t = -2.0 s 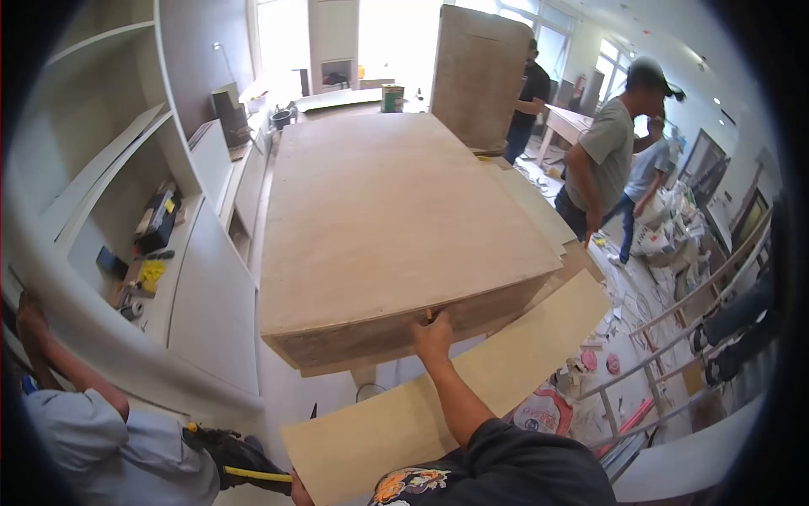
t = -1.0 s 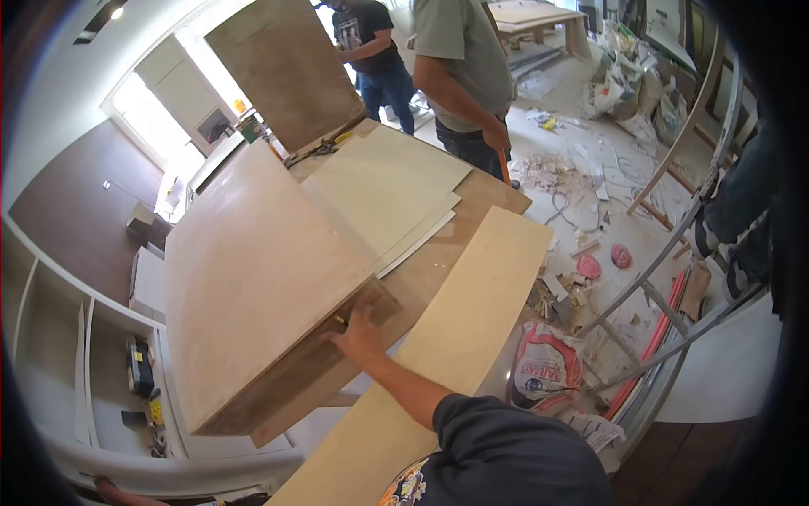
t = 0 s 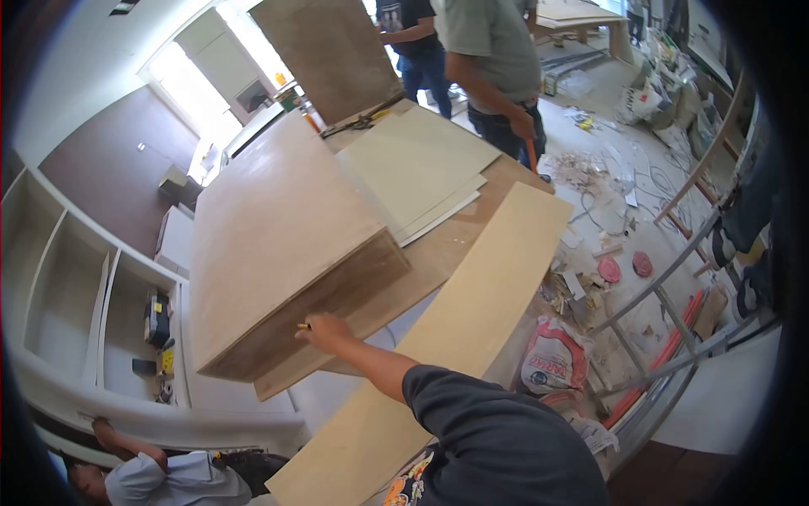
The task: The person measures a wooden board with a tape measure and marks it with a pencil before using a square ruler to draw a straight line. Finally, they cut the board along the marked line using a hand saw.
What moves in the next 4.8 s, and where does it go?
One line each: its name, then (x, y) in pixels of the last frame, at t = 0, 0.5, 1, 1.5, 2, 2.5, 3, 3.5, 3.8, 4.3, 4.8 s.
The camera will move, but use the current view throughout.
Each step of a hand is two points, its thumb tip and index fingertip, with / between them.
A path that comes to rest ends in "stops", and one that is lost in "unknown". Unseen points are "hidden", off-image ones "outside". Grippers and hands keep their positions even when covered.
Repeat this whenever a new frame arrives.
large plywood box cabinet: (291, 247) (287, 245) (283, 234) (276, 230) (269, 224) (278, 231) stops
long light plywood board: (449, 335) (452, 347) (453, 335) (477, 340) (431, 410) (434, 369) (393, 345) (388, 330) (404, 324) (402, 315) (396, 315)
yellow tape measure: hidden (244, 501) (249, 495) (254, 491) (254, 489) (246, 463) (237, 412) (230, 392) (220, 382) (221, 399) (223, 419)
black and yellow pencil: (303, 326) (286, 306) (274, 289) (271, 277) (263, 265) (287, 321) (320, 382) (293, 365) (296, 360) (322, 296) (244, 358)
left hand: (139, 415)/(148, 406) (177, 448)/(188, 440) (237, 456)/(252, 451) (273, 485)/(289, 479) (272, 484)/(291, 482) (261, 460)/(278, 467) (240, 406)/(256, 415) (231, 385)/(242, 394) (234, 382)/(247, 387) (241, 393)/(252, 398) (242, 392)/(252, 397)
right hand: (297, 331)/(313, 325) (275, 315)/(295, 311) (266, 300)/(286, 295) (262, 289)/(280, 281) (255, 276)/(273, 268) (287, 323)/(297, 317) (335, 389)/(307, 374) (304, 369)/(285, 356) (303, 365)/(297, 351) (315, 310)/(327, 286) (239, 366)/(245, 363)

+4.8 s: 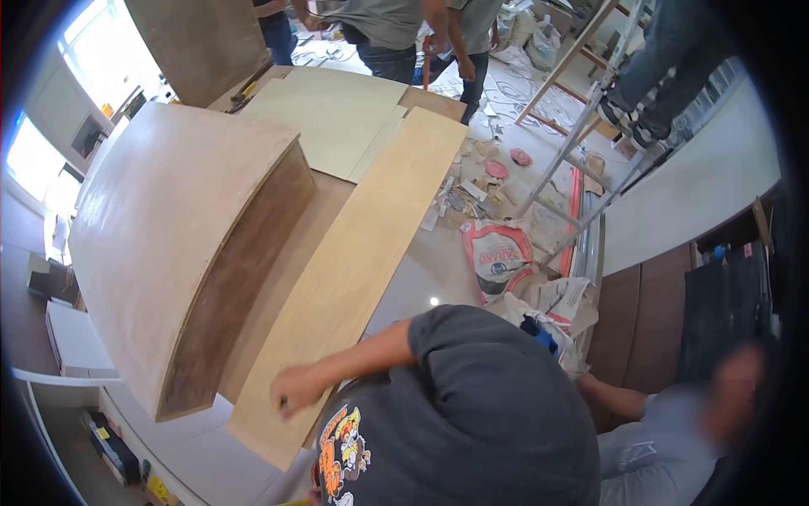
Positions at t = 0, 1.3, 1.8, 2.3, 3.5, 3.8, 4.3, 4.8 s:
yellow tape measure: (298, 502) (309, 409) (290, 435) (225, 500) (295, 231) (376, 233) (347, 265) (324, 265)
black and yellow pencil: (281, 405) hidden hidden (236, 493) hidden hidden hidden hidden
hand saw with orange and gray handle: hidden (138, 327) (149, 271) stops
left hand: (287, 455)/(299, 452) (184, 396)/(159, 372) (257, 423)/(264, 419) (319, 458)/(318, 456) (328, 440)/(327, 439) (324, 432)/(326, 433) (283, 406)/(287, 416) (261, 387)/(265, 396)
right hand: (286, 419)/(285, 410) (321, 434)/(322, 436) (301, 432)/(298, 429) outside/(240, 503) (292, 13)/(291, 26) (410, 107)/(409, 119) (398, 181)/(398, 183) (401, 132)/(396, 139)

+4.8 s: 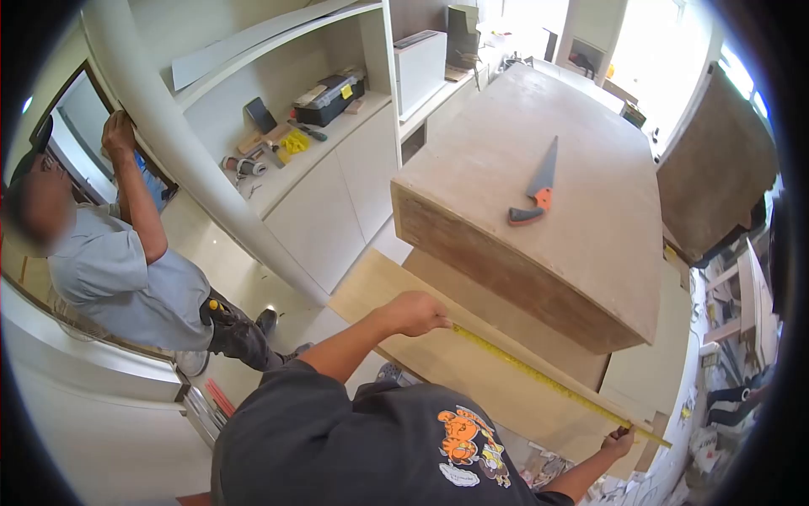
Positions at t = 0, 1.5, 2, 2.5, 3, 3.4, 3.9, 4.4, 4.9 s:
yellow tape measure: (544, 378) (540, 368) (547, 369) (535, 366) (524, 358) (521, 356) (521, 355) (511, 347) (512, 346)
black and yellow pencil: hidden (548, 419) (540, 434) (520, 422) (522, 383) (513, 348) (505, 344) (484, 322) (491, 333)
left hand: (448, 324)/(435, 323) (421, 292)/(411, 293) (438, 300)/(428, 302) (433, 301)/(419, 301) (425, 298)/(409, 297) (420, 293)/(403, 290) (421, 291)/(408, 284) stops
right hand: (636, 425)/(631, 422) (544, 409)/(538, 411) (539, 425)/(534, 425) (526, 420)/(525, 412) (528, 377)/(518, 371) (506, 339)/(501, 342) (493, 342)/(493, 339) (466, 319)/(467, 317) (480, 321)/(486, 315)

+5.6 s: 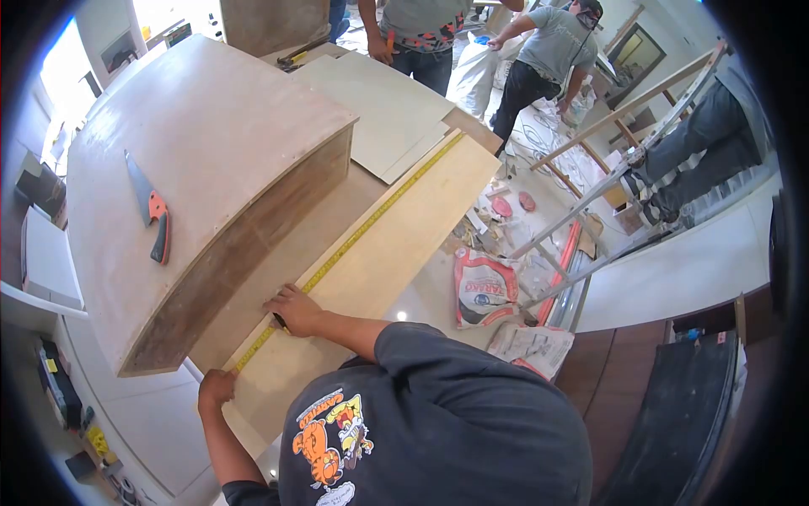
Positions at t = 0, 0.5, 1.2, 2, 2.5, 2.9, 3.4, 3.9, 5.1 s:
long light plywood board: (348, 276) (348, 276) (348, 276) (371, 243) (379, 240) (384, 245) (388, 252) (368, 291) (346, 314)
yellow tape measure: (339, 250) (309, 287) (368, 258) (409, 195) (423, 172) (403, 150) (421, 179) (376, 233) (373, 237)
black and yellow pencil: (279, 320) (272, 318) (430, 233) (514, 172) (511, 167) (513, 164) (513, 169) (464, 175) (392, 227)
left hand: (234, 370)/(231, 383) (236, 375)/(232, 388) (267, 385)/(267, 396) (344, 279)/(341, 267) (408, 193)/(408, 194) (419, 168)/(419, 173) (410, 191)/(404, 199) (358, 253)/(347, 246) (236, 384)/(236, 388)
right hand: (277, 325)/(266, 309) (261, 328)/(255, 323) (424, 228)/(423, 220) (509, 166)/(512, 162) (505, 162)/(503, 159) (508, 164)/(504, 152) (511, 167)/(508, 157) (459, 176)/(456, 156) (394, 227)/(394, 206)

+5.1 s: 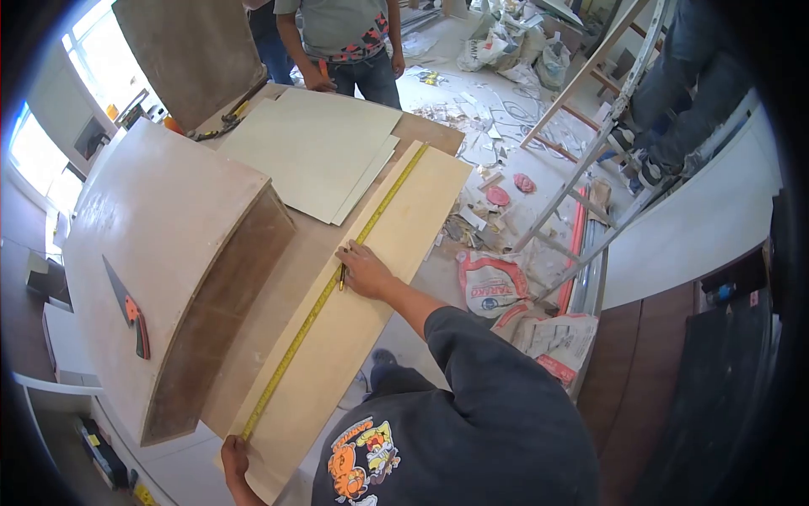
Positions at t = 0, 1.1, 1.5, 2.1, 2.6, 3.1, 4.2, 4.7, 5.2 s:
yellow tape measure: (329, 288) (279, 353) (291, 327) (277, 353) (271, 361) (264, 370) stops
black and yellow pencil: (341, 276) (290, 330) (272, 353) (289, 355) (239, 388) (233, 400) stops
right hand: (344, 275)/(340, 253) (275, 336)/(275, 329) (269, 355)/(261, 345) (286, 349)/(275, 339) (239, 407)/(242, 405) (234, 415)/(238, 412) stops

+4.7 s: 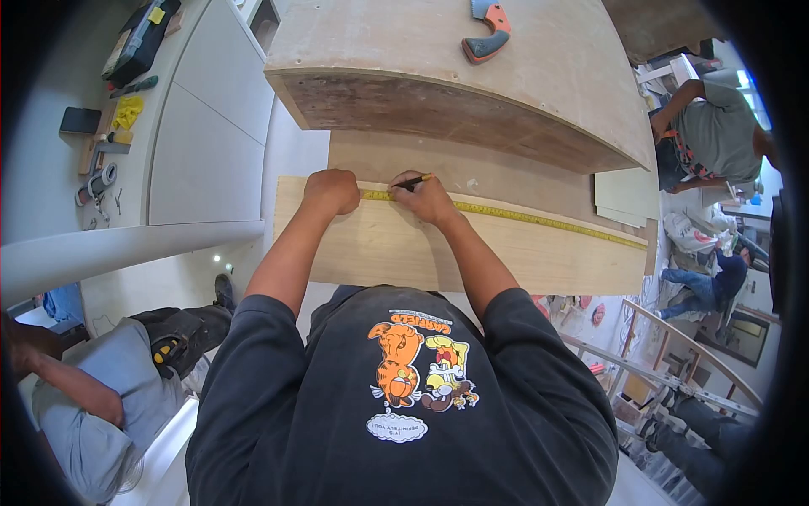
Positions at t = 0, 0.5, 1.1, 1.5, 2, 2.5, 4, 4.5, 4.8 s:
yellow tape measure: (487, 210) (488, 211) (499, 214) (528, 224) (522, 282) (518, 286) (483, 294) stops
black and yellow pencil: (412, 181) (411, 183) (468, 181) (534, 239) (535, 284) (535, 286) (443, 271) (423, 273) (403, 270)
left hand: (356, 193)/(342, 194) (354, 193)/(343, 193) (358, 194)/(341, 193) (354, 198)/(341, 197) (349, 256)/(333, 263) (351, 264)/(333, 265) (352, 281)/(335, 280) stops
right hand: (395, 190)/(396, 189) (396, 191)/(395, 188) (459, 174)/(460, 174) (526, 231)/(516, 241) (521, 275)/(514, 279) (523, 283)/(518, 284) (422, 277)/(421, 272) (406, 283)/(406, 278) (390, 282)/(390, 276)

